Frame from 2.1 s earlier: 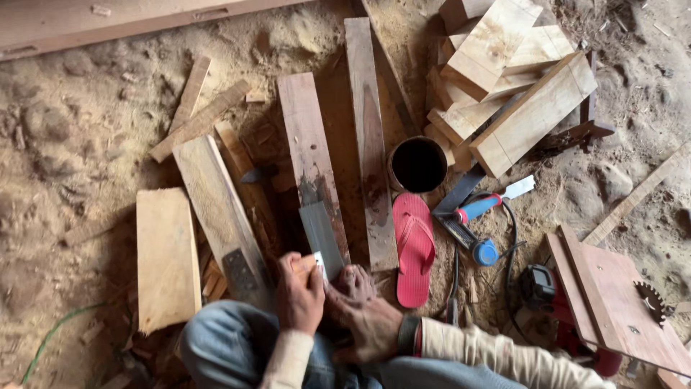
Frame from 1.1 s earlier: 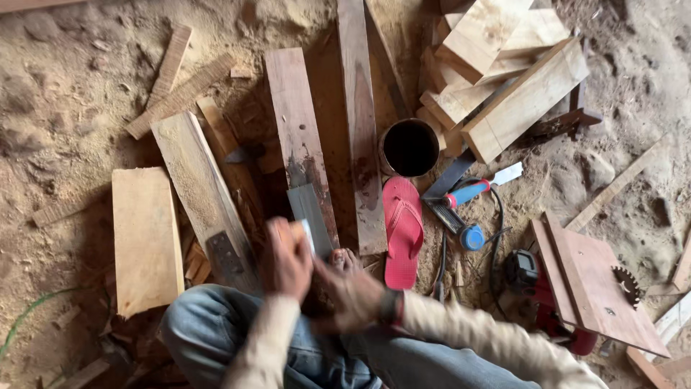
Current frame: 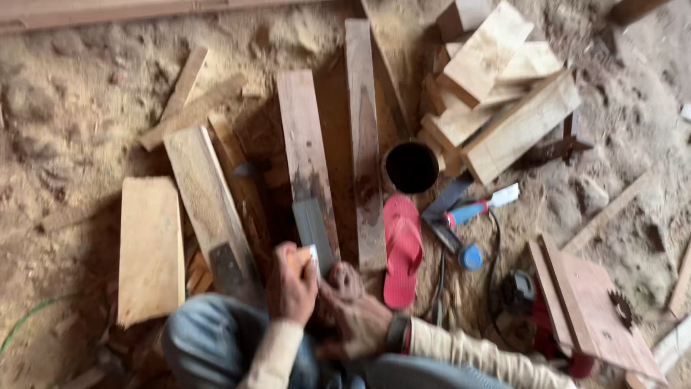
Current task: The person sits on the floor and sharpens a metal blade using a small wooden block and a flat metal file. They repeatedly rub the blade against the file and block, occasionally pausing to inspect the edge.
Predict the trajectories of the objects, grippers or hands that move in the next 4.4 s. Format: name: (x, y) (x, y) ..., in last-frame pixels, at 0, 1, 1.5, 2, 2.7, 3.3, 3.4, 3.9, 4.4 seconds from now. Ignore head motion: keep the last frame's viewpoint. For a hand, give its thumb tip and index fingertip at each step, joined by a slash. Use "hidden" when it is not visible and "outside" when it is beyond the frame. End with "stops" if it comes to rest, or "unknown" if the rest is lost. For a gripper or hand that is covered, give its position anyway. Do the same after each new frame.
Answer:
wooden block with metal blade: (306, 256) (309, 257) (308, 245) (302, 218) (268, 184) (280, 213) (281, 215) (286, 230) (288, 234)
left hand: (311, 263)/(295, 248) (315, 262)/(299, 246) (314, 249)/(291, 223) (306, 225)/(293, 209) (256, 158)/(250, 147) (273, 185)/(269, 174) (276, 188)/(271, 176) (281, 200)/(280, 190) (285, 207)/(284, 197)
right hand: (318, 346)/(316, 261) (330, 329)/(326, 261) (337, 303)/(321, 249) (325, 304)/(321, 239) (300, 210)/(294, 162) (308, 229)/(297, 193) (311, 227)/(298, 190) (316, 211)/(303, 180) (324, 209)/(306, 176)

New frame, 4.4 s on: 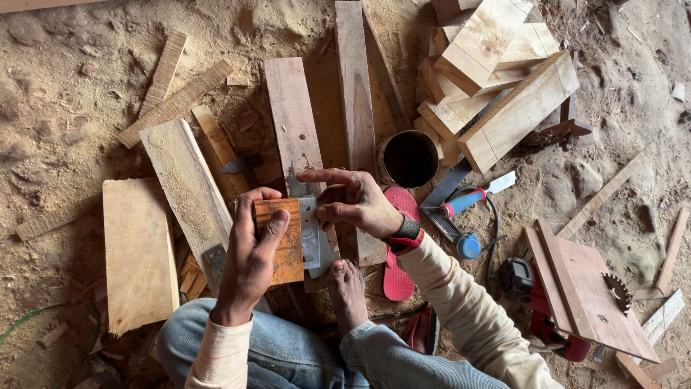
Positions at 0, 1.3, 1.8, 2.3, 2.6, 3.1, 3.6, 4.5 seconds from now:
wooden block with metal blade: (285, 239) (287, 252) (291, 260) (305, 271) (310, 268) (308, 263) (296, 233) (294, 216)
left hand: (280, 211)/(278, 199) (269, 222)/(283, 206) (271, 227)/(306, 212) (285, 234)/(329, 214) (288, 229)/(331, 215) (290, 229)/(331, 214) (284, 221)/(285, 197) (296, 215)/(278, 206)
right hand: (322, 211)/(301, 175) (314, 221)/(304, 207) (315, 222)/(302, 212) (326, 244)/(321, 226) (307, 265)/(314, 191) (289, 337)/(303, 198) (338, 246)/(350, 174) (319, 309)/(310, 242)

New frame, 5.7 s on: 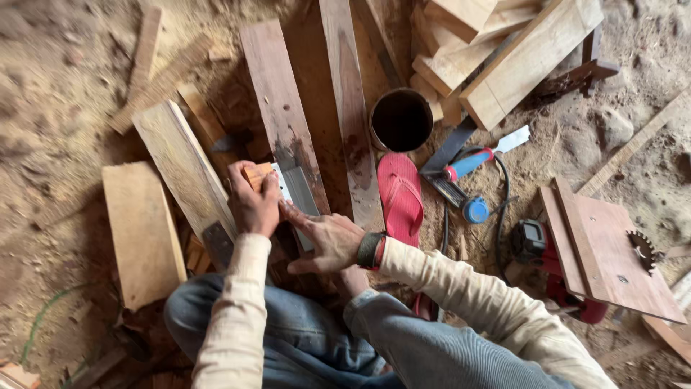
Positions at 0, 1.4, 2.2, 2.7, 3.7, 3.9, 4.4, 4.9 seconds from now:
wooden block with metal blade: (267, 179) (284, 223) (268, 179) (265, 176) (262, 175) (289, 232) stops
left hand: (271, 176)/(252, 167) (290, 216)/(272, 204) (275, 177)/(259, 168) (273, 176)/(255, 166) (269, 169)/(250, 161) (293, 229)/(276, 217) (297, 231)/(278, 220) (294, 233)/(277, 223)
right hand: (297, 273)/(292, 204) (312, 314)/(299, 233) (303, 275)/(299, 205) (298, 271)/(293, 199) (296, 269)/(290, 197) (321, 330)/(301, 252) (326, 339)/(306, 253) (327, 339)/(309, 256)

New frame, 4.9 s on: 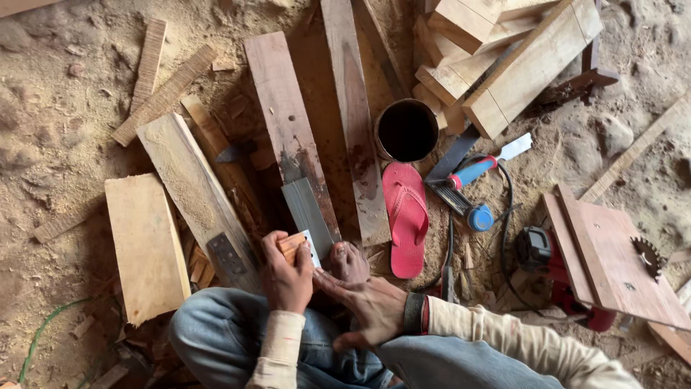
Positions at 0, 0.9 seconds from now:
wooden block with metal blade: (298, 247) (285, 210)
left hand: (301, 243)/(284, 232) (289, 207)/(269, 195)
right hand: (335, 352)/(316, 266) (317, 314)/(303, 233)

